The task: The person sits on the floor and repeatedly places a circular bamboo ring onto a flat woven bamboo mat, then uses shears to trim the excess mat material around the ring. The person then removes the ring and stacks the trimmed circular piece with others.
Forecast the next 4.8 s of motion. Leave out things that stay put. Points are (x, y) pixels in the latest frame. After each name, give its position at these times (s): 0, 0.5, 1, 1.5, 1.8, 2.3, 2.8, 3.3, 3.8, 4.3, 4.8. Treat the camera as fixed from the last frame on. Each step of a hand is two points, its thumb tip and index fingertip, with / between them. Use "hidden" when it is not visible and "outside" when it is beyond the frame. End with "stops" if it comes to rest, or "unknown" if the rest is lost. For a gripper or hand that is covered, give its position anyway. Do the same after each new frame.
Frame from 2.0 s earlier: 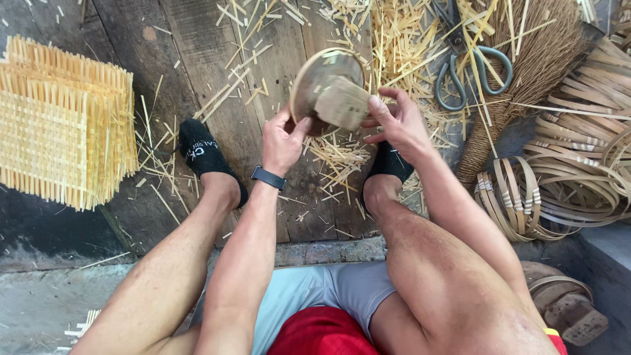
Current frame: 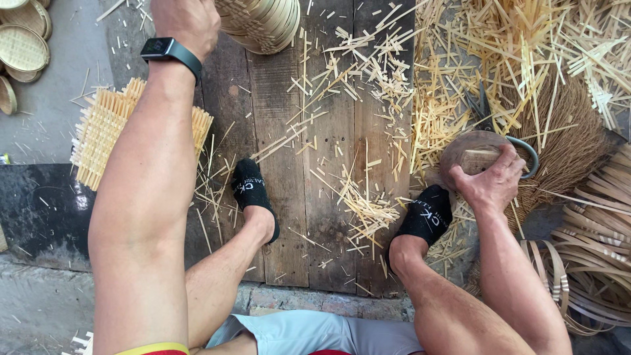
round wooden mold with handle: (476, 161) (475, 161) (477, 152) (369, 152) (368, 148) (368, 148) hidden hidden hidden hidden hidden
square woven bamboo mat: (107, 140) (107, 140) (107, 140) (107, 140) (106, 149) (89, 117) (364, 157) (371, 162) (364, 170) stops
right hand: (457, 170)/(506, 147) (457, 170)/(506, 146) (467, 162)/(516, 139) (397, 156)/(393, 159) (405, 169)/(402, 173) (416, 167)/(406, 170) (403, 160)/(407, 155) (406, 172)/(411, 165) (622, 269)/outside outside outside

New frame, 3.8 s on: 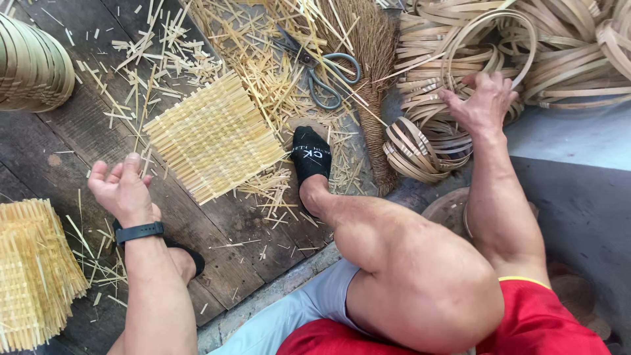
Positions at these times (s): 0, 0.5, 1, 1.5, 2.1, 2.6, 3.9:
thin bamboo ring: (490, 54) (504, 46) (479, 71) (309, 146) (265, 199) (190, 132) (220, 124)
left hand: (135, 157)/(103, 161) (102, 159)/(63, 163) (98, 147)/(54, 142) (256, 141)/(247, 113) (121, 120)/(199, 168) (71, 129)/(112, 137) (186, 139)/(177, 136)
right hand: (443, 91)/(467, 82) (477, 57)/(481, 61) (510, 77)/(514, 81) (324, 103)/(298, 85) (205, 154)/(185, 158) (231, 53)/(221, 85) (249, 103)/(249, 92)

